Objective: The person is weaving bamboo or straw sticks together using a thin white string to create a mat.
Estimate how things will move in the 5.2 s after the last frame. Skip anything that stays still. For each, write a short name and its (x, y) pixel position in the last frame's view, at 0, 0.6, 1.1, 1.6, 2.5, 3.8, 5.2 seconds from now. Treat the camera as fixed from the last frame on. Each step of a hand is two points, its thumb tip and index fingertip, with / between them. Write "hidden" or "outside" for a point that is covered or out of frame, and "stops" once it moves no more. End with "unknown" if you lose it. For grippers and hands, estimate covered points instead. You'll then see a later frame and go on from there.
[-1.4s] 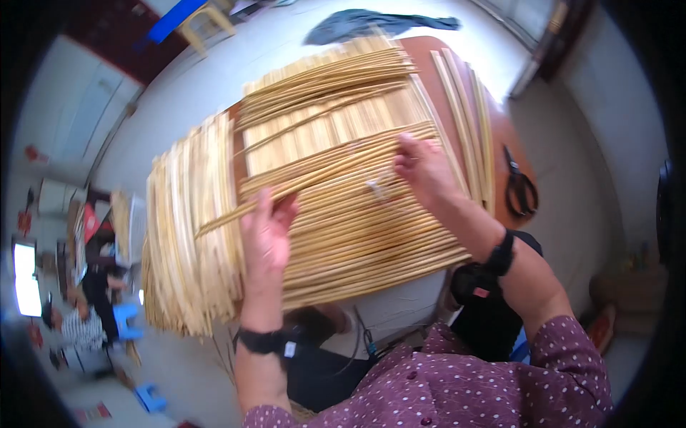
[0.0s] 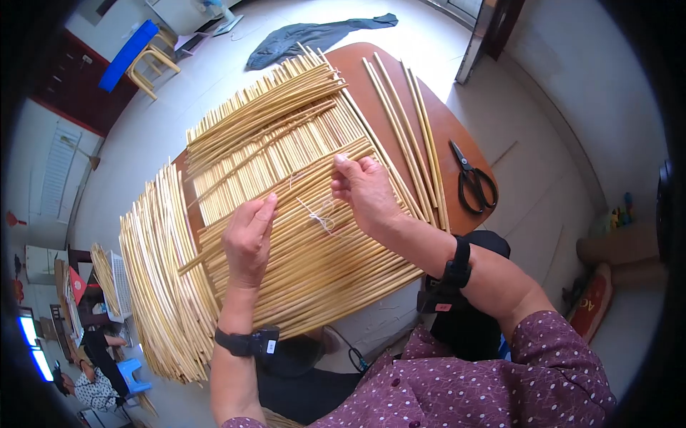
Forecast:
pair of straw sticks: (277, 205) (286, 166) (288, 165) (274, 177) (270, 178) (285, 167) (275, 177)
thin white string: (318, 218) (301, 201) (305, 205) (310, 209) stops
left hand: (274, 211)/(274, 195) (284, 170)/(287, 157) (290, 171)/(291, 160) stops
right hand: (338, 156)/(338, 168) (304, 210)/(305, 217) (304, 219)/(303, 225) (305, 223)/(307, 226) (304, 225)/(306, 229) (302, 227)/(301, 234) (303, 237)/(303, 241)

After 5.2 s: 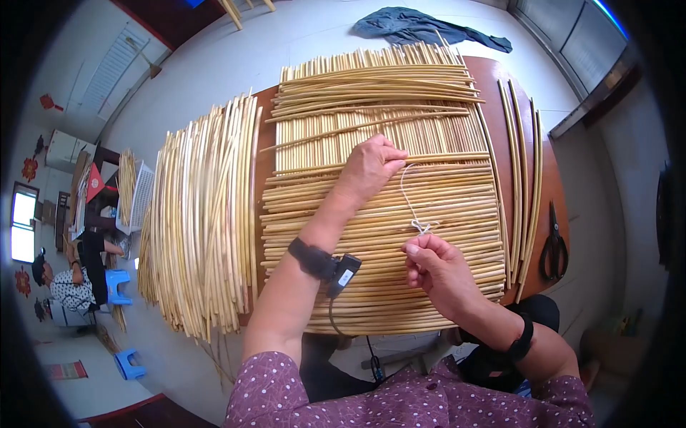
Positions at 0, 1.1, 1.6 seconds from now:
pair of straw sticks: (386, 162) (377, 162) (373, 178)
thin white string: (416, 219) (411, 223) (426, 245)
left hand: (404, 163)/(407, 154) (404, 164)/(406, 156) (432, 179)/(437, 170)
right hand: (411, 246)/(408, 250) (412, 244)/(409, 248) (462, 198)/(451, 196)

